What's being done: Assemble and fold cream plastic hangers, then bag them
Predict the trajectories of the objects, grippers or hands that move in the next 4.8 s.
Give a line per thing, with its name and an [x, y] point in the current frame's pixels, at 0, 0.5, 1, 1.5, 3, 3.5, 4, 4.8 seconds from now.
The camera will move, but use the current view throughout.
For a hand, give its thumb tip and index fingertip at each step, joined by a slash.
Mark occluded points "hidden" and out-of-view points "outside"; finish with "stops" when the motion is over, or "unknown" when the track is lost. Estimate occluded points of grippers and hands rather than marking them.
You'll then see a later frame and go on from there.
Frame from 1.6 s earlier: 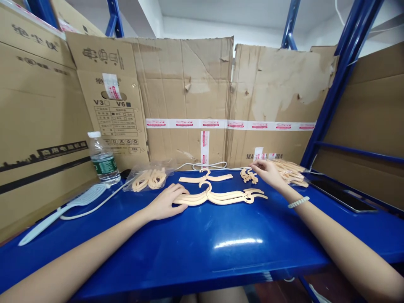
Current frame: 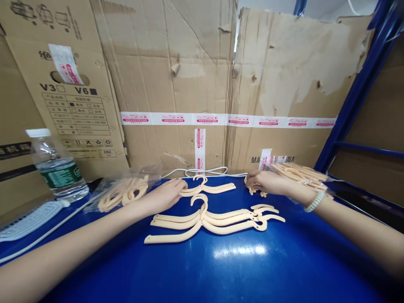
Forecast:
cream plastic hanger: [202, 187] [193, 167] [196, 200] [197, 199] [201, 212] [199, 202] [192, 194] [203, 231]
cream hanger end hook: [254, 183] [252, 180] [249, 191] [254, 180] [250, 193] [257, 191] [259, 189] [267, 225]
left hand: [180, 193]/[185, 193] [174, 185]/[181, 182] [176, 218]/[183, 218] [176, 220]/[181, 219] [175, 221]/[185, 220] [175, 222]/[185, 220] [174, 218]/[178, 216] [172, 247]/[177, 256]
right hand: [250, 187]/[247, 191] [250, 179]/[247, 180] [255, 186]/[251, 184] [249, 194]/[251, 187] [242, 205]/[249, 206] [241, 209]/[252, 203] [255, 187]/[249, 188] [269, 223]/[272, 222]

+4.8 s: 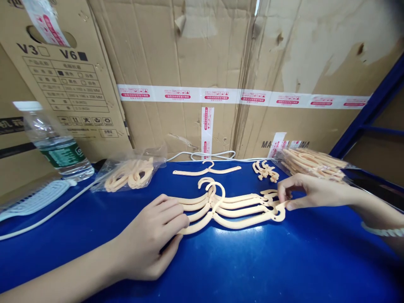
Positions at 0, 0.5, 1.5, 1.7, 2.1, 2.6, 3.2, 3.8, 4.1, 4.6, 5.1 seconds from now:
cream plastic hanger: [212, 214] [210, 208] stops
cream hanger end hook: [280, 210] [276, 213] [272, 204] [272, 203] [276, 206] stops
left hand: [182, 229]/[187, 237] [182, 222]/[176, 232] [180, 211]/[178, 219] [180, 211]/[178, 219] [178, 212]/[185, 216] [180, 215]/[186, 220] [176, 212]/[182, 221] [169, 210]/[187, 216] [168, 210]/[186, 217] stops
right hand: [283, 209]/[285, 208] [279, 211]/[282, 208] [276, 199]/[280, 200] [276, 197]/[279, 198] [274, 190]/[276, 192] [276, 176]/[277, 179] [276, 174]/[277, 177] [276, 174]/[277, 178] [276, 174]/[277, 179] stops

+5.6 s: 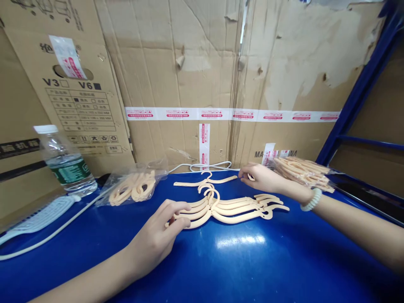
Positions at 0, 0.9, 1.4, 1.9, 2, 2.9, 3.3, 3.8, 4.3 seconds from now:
cream plastic hanger: [207, 180] [208, 177] [224, 165] [214, 188] stops
left hand: [173, 219]/[190, 225] [170, 220]/[186, 231] [176, 216]/[188, 214] [180, 210]/[190, 205] [179, 208]/[188, 206] [180, 206]/[187, 203] stops
right hand: [243, 179]/[240, 180] [237, 177]/[235, 180] [258, 179]/[256, 180] [254, 200]/[254, 201] [264, 186]/[260, 190] [255, 186]/[249, 189] [272, 168]/[264, 168] [259, 184]/[255, 182] [262, 181]/[261, 171]

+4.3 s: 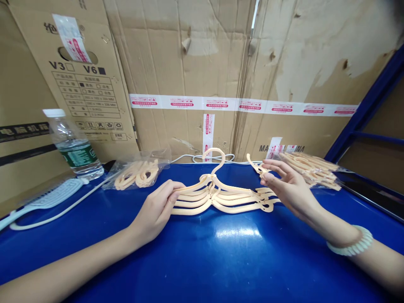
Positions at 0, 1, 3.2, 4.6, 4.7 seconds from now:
cream plastic hanger: [211, 203] [211, 203] [211, 203] [210, 180] [210, 179]
cream plastic hanger: [212, 178] [214, 182] [211, 208] [210, 185] [210, 184]
cream plastic hanger: [211, 198] [211, 198] [211, 198] [209, 176] [209, 175]
cream plastic hanger: [210, 193] [210, 193] [210, 193] [209, 173] [209, 173]
cream plastic hanger: [210, 189] [210, 189] [210, 189] [208, 171] [208, 170]
cream hanger end hook: [258, 167] [262, 179] [271, 214] [270, 188] [271, 188]
left hand: [179, 192]/[186, 190] [177, 194]/[186, 192] [185, 220]/[193, 219] [199, 196]/[200, 179] [196, 197]/[197, 180]
right hand: [264, 173]/[264, 163] [256, 192]/[258, 192] [263, 202]/[252, 189] [230, 193]/[229, 176] [233, 187]/[230, 170]

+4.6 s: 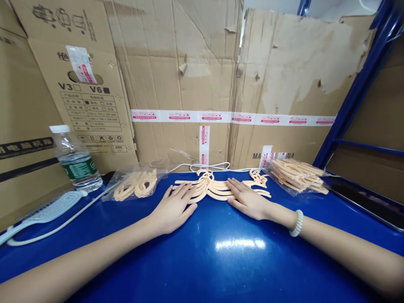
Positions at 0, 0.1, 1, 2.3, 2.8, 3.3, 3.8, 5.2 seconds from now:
cream plastic hanger: [207, 193] [207, 192] [206, 191] [206, 191] [213, 191] stops
cream hanger end hook: [263, 194] [264, 193] [255, 196] [263, 194] [268, 192] [262, 195] [262, 195] [267, 193]
cream hanger end hook: hidden hidden hidden hidden hidden [249, 171] [243, 171] [157, 192]
pile of cream hanger end hooks: [258, 178] [258, 178] [261, 177] [238, 173] stops
left hand: [197, 204]/[197, 188] [194, 205]/[195, 189] [189, 216]/[195, 198] [187, 214]/[191, 204] [186, 216]/[193, 196] [186, 217]/[192, 206] [185, 218]/[188, 215] [178, 192]/[169, 199]
right hand: [226, 200]/[225, 183] [229, 194]/[226, 177] [256, 179]/[260, 177] [224, 201]/[221, 181] [226, 199]/[222, 183] [249, 173]/[249, 170] [248, 174]/[246, 176] [229, 196]/[231, 197]

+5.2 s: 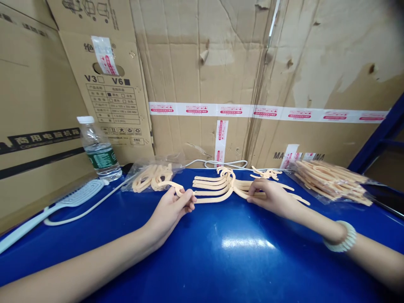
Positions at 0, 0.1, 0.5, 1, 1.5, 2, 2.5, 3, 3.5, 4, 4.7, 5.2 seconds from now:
cream plastic hanger: [232, 188] [236, 181] [255, 180] [253, 184] [253, 182] [246, 186] [239, 189] [241, 175] [237, 197] [239, 208] stops
cream hanger end hook: [297, 199] hidden hidden hidden hidden [281, 194] [309, 202] hidden hidden hidden [304, 221] [304, 221]
cream hanger end hook: [175, 187] [176, 187] [183, 188] [187, 190] [186, 190] [184, 191] [177, 191] [175, 192] [178, 220] [180, 227] [180, 221] [180, 221]
left hand: [197, 189]/[187, 195] [197, 190]/[189, 192] [198, 193]/[195, 195] [201, 196]/[196, 198] [200, 198]/[194, 201] [200, 196]/[194, 198] [197, 198]/[188, 199] [198, 192]/[191, 194] [230, 282]/[240, 278] outside/[240, 268] [224, 271]/[238, 262] [217, 267]/[225, 280]
right hand: [249, 197]/[251, 199] [248, 194]/[254, 196] [258, 187]/[259, 187] [259, 188]/[254, 186] [258, 187]/[256, 188] [258, 190]/[254, 191] [252, 199]/[249, 198] [252, 193]/[248, 191] [252, 214]/[254, 216] [256, 221]/[257, 220] [269, 177]/[269, 181] [269, 176]/[269, 180]

